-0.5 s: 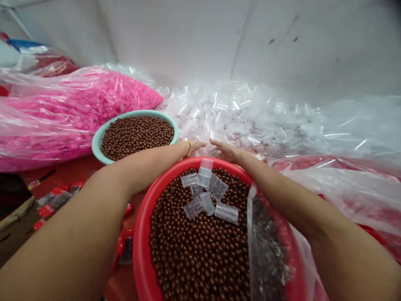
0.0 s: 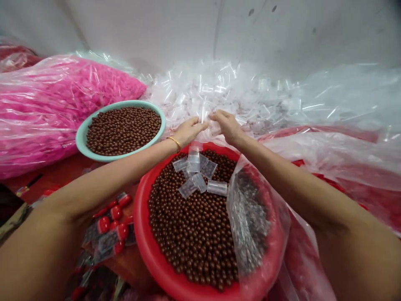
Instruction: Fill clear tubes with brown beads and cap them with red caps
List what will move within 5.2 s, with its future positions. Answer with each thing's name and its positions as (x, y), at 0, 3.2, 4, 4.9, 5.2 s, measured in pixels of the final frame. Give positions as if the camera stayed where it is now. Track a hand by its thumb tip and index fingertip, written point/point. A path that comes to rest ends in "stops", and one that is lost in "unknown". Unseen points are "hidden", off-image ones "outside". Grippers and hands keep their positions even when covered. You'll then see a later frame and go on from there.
clear plastic tube: hidden (188, 199) (194, 201) (198, 205) (193, 213)
red cap: hidden hidden hidden (238, 222) (234, 211)
bunch of clear tubes: (207, 127) (192, 170) stops
right hand: (209, 117)/(209, 120) (323, 166)/(332, 166) (263, 222)/(263, 213) (230, 228)/(248, 227) (237, 219)/(241, 217)

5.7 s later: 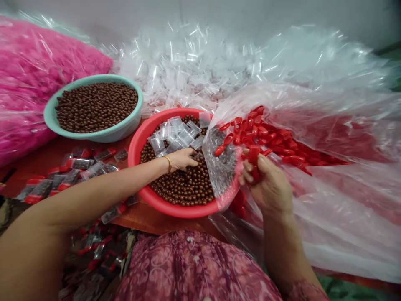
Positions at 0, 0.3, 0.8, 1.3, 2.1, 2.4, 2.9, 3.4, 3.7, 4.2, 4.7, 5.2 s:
clear plastic tube: (197, 156) (195, 148) (192, 157) (193, 166) (190, 160) (191, 163) (196, 168) (164, 170) (142, 171) hidden hidden hidden
red cap: (253, 156) (259, 157) (217, 154) (201, 154) (197, 150) (192, 159) (193, 165) (188, 183) (141, 167) hidden hidden hidden
clear plastic tube: hidden hidden hidden hidden hidden hidden hidden hidden (160, 161) (161, 162) (174, 161) (180, 163)
red cap: hidden hidden hidden hidden hidden hidden hidden hidden (213, 146) (217, 147) (222, 144) (219, 144)
left hand: (197, 165)/(202, 161) (199, 158)/(199, 148) (194, 158)/(192, 157) (195, 168)/(195, 168) (193, 169)/(191, 162) (193, 172)/(191, 165) (195, 177)/(192, 175) (193, 187)/(192, 182) (148, 169)/(143, 170) (155, 164)/(156, 165) (168, 161)/(174, 164) (178, 159)/(170, 160)
right hand: (254, 158)/(245, 152) (257, 161)/(246, 158) (218, 160)/(211, 154) (197, 163)/(193, 158) (197, 150)/(188, 147) (194, 162)/(184, 151) (198, 162)/(187, 159) (170, 158)/(162, 137) (209, 139)/(210, 136) (218, 150)/(220, 148) (218, 148)/(219, 141) (217, 149)/(218, 142)

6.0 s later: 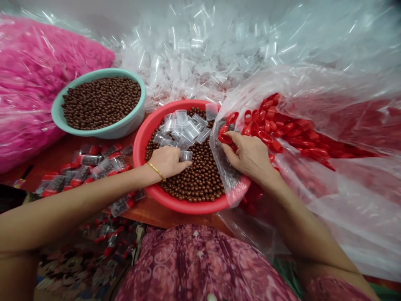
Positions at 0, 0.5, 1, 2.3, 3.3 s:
clear plastic tube: (186, 156) (199, 163) (199, 148) (187, 148) (185, 147)
red cap: (226, 139) (226, 138) (234, 131) (197, 140) (196, 140)
left hand: (191, 161)/(177, 163) (193, 166)/(191, 165) (200, 158)/(198, 148) (198, 158)/(193, 156) (199, 155)/(196, 152)
right hand: (223, 144)/(224, 137) (223, 143)/(223, 136) (232, 138)/(229, 129) (208, 146)/(194, 135) (202, 150)/(192, 134)

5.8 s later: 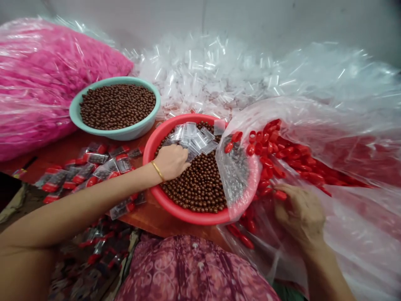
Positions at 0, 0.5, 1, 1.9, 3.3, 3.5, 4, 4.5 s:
clear plastic tube: (188, 156) hidden hidden (193, 142) (198, 149) (199, 153) (200, 160) (199, 163)
red cap: (280, 195) (282, 198) (288, 198) (210, 160) (208, 139) (206, 146) (208, 154) (207, 158)
left hand: (188, 162)/(181, 158) (186, 171)/(187, 173) unknown
right hand: (276, 196)/(268, 188) (275, 196)/(269, 193) (279, 197)/(276, 195) (208, 167)/(208, 167) (210, 144)/(200, 138) (208, 154)/(201, 139) (207, 161)/(205, 148) (208, 163)/(202, 155)

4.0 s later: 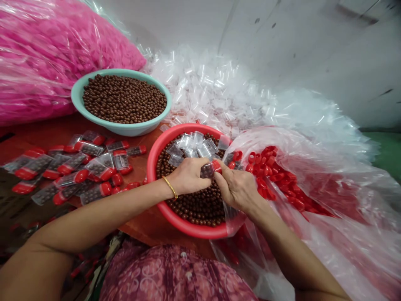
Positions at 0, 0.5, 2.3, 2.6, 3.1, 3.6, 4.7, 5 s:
clear plastic tube: (207, 171) (206, 173) hidden (186, 180) (195, 203) (172, 192) hidden hidden
red cap: (216, 166) (214, 170) hidden (195, 178) (201, 204) (177, 189) hidden hidden
red cap: hidden hidden hidden hidden hidden hidden (268, 173) (260, 169)
right hand: (216, 173)/(213, 159) (217, 175)/(208, 166) (272, 178)/(265, 176) (235, 165)/(201, 157) (208, 163)/(180, 152) (233, 156)/(205, 154) (260, 178)/(264, 175) (258, 179)/(257, 173)

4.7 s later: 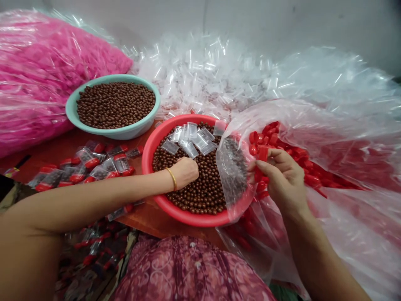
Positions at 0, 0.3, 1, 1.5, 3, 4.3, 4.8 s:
clear plastic tube: hidden (208, 162) (201, 157) (186, 140) (197, 153) (196, 155) (200, 174)
red cap: (262, 154) (253, 151) (218, 166) (202, 172) (219, 137) (203, 152) (207, 174)
left hand: (191, 170)/(188, 176) (202, 167)/(203, 166) (204, 167)/(210, 160) (180, 132)/(197, 134) (202, 164)/(207, 155) (199, 170)/(195, 166) (199, 182)/(199, 180)
right hand: (254, 160)/(259, 157) (251, 162)/(251, 155) unknown

